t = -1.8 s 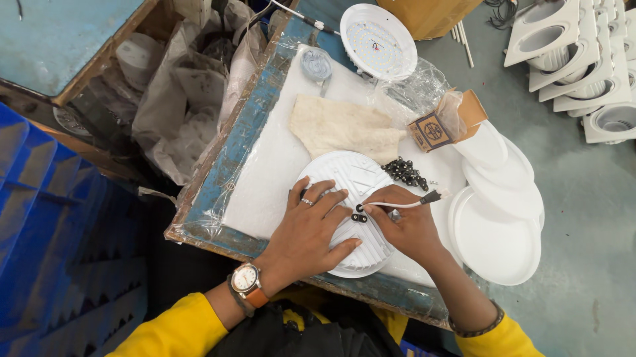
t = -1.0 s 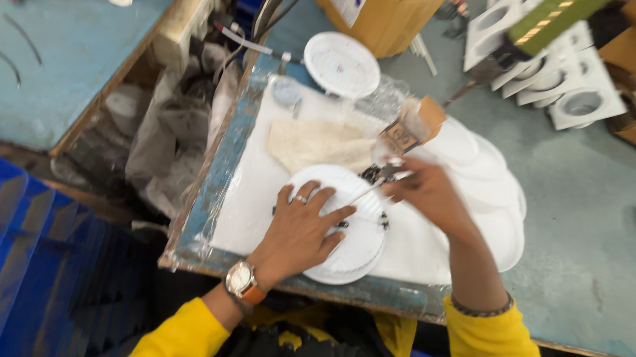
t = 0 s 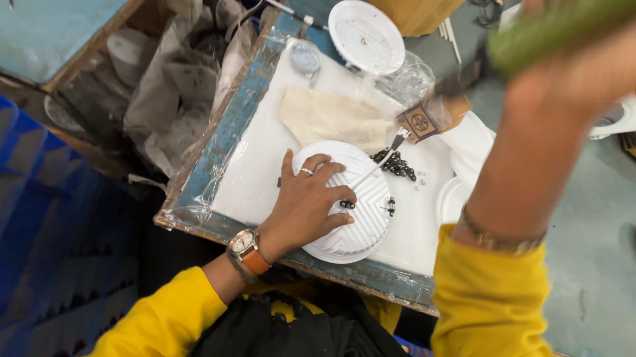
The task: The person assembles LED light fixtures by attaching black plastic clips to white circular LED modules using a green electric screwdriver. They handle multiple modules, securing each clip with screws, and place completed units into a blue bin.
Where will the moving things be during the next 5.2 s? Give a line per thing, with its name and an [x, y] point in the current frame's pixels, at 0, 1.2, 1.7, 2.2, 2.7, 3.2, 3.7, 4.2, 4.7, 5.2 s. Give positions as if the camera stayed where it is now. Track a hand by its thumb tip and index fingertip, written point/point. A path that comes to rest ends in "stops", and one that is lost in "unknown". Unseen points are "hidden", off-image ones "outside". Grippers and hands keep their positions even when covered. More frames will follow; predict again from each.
green electric screwdriver: [552, 38] [488, 180] [481, 172] [472, 176] [517, 148] [548, 58] stops
left hand: [348, 223]/[349, 205] [348, 227]/[350, 208] [350, 227]/[352, 204] [349, 229]/[352, 207] [349, 213]/[349, 204] [353, 211]/[349, 202] [335, 216]/[334, 201] [331, 210]/[331, 204] [325, 221]/[335, 205] [322, 215]/[333, 198]
right hand: outside [590, 218]/[463, 170] [590, 214]/[468, 157] [572, 220]/[454, 163] [630, 178]/[537, 121] [414, 180]/[419, 168] [355, 201]/[355, 182] [356, 196]/[358, 191] [352, 226]/[346, 216] [354, 227]/[342, 214]

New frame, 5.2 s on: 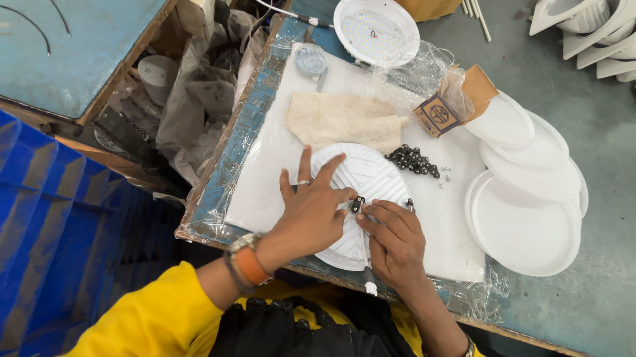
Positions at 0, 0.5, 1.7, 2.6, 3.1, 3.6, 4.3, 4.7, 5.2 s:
green electric screwdriver: [557, 34] [557, 34] [557, 34] hidden hidden hidden [578, 150] hidden hidden
left hand: [342, 218]/[352, 200] [344, 214]/[351, 203] [351, 213]/[354, 212] [356, 210]/[347, 201] [358, 211]/[340, 204] [356, 204]/[339, 196] [357, 207]/[337, 199] stops
right hand: [375, 230]/[360, 217] [367, 232]/[359, 215] [369, 243]/[354, 223] [383, 230]/[371, 207] [404, 205]/[404, 181] unknown

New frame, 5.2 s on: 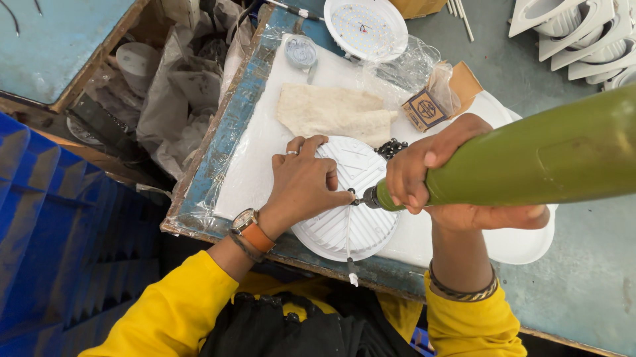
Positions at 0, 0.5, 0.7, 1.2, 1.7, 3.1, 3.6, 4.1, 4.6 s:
white round LED module with cable: [343, 198] [344, 198] [344, 199] [344, 200] [345, 201] [313, 96] outside outside outside
green electric screwdriver: [517, 164] [514, 154] [511, 157] [494, 157] [491, 167] hidden hidden [535, 122] hidden
left hand: [347, 203]/[326, 194] [346, 207]/[328, 195] [333, 219]/[327, 193] [333, 222]/[328, 196] [331, 227]/[329, 198] [260, 73]/[246, 75] outside [345, 68]/[342, 100] [348, 113]/[333, 114]
right hand: [564, 216]/[438, 163] [574, 210]/[451, 152] [626, 197]/[490, 145] [595, 199]/[463, 152] [562, 223]/[444, 154] unknown

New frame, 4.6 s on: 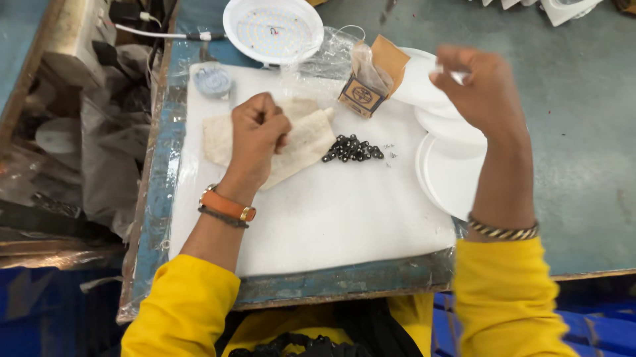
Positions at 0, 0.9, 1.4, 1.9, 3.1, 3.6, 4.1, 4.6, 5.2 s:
white round diffuser cover: [422, 77] [443, 86] [332, 150] [354, 174] hidden hidden hidden [307, 156] [242, 233]
white round LED module with cable: hidden hidden hidden hidden outside outside outside [603, 190] [331, 222]
left hand: [286, 121]/[271, 129] [318, 113]/[340, 119] [336, 86]/[352, 81] [320, 115]/[341, 108] [249, 144]/[251, 144] unknown
right hand: [424, 76]/[436, 49] [429, 163]/[435, 169] [333, 168]/[336, 164] unknown

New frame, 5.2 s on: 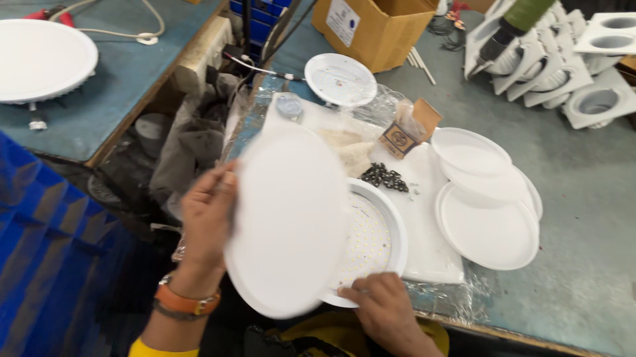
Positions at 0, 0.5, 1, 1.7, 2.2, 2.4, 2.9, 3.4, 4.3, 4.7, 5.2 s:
white round diffuser cover: [288, 222] [420, 280] [422, 289] [377, 233] [357, 219] [366, 213] [368, 215] [357, 208] [320, 208] [358, 231] [373, 260]
white round LED module with cable: [356, 241] [345, 242] [352, 239] [383, 196] [355, 183] [360, 179] [367, 185] [360, 179] [318, 196] [353, 219] [368, 244]
left hand: [240, 179]/[249, 168] [317, 194]/[310, 191] [323, 192]/[315, 189] [361, 187]/[364, 163] [347, 226]/[332, 160] [352, 219]/[337, 157] [353, 214]/[341, 170] [353, 204]/[340, 172] [303, 216]/[302, 175] [351, 236]/[344, 192] [356, 264]/[368, 177]
right hand: [358, 303]/[350, 286] [454, 295]/[441, 266] [470, 300]/[475, 279] [421, 237]/[443, 216] [397, 217]/[416, 197] [404, 217]/[423, 200] [400, 219]/[416, 203] [391, 205]/[411, 189] [352, 220]/[368, 185] [374, 254]/[388, 204] [372, 183]/[379, 219]

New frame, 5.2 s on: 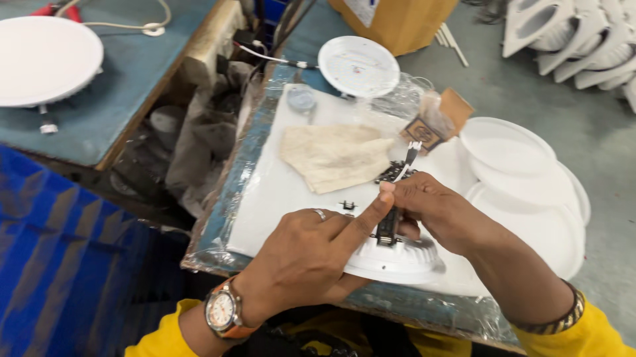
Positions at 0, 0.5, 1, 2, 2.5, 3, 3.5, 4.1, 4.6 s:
green electric screwdriver: outside outside outside outside outside outside outside [633, 132] [591, 266]
white round diffuser cover: [388, 276] [365, 266] [365, 268] [391, 253] [405, 264] [407, 262] [412, 257] [419, 256] [418, 258]
white round LED module with cable: [383, 255] [360, 246] [360, 249] [393, 235] [401, 249] [401, 248] [407, 241] stops
left hand: [368, 279]/[383, 188] [351, 264]/[349, 192] [358, 271]/[361, 196] [387, 259]/[395, 182] [396, 274]/[422, 200] [400, 270]/[427, 199] [405, 270]/[424, 194] [416, 268]/[435, 194] [418, 272]/[441, 194]
right hand: [388, 187]/[396, 226] [370, 269]/[379, 232] [370, 266]/[379, 234] [443, 190]/[442, 188] [459, 261]/[454, 253] [432, 259]/[421, 249] outside outside outside

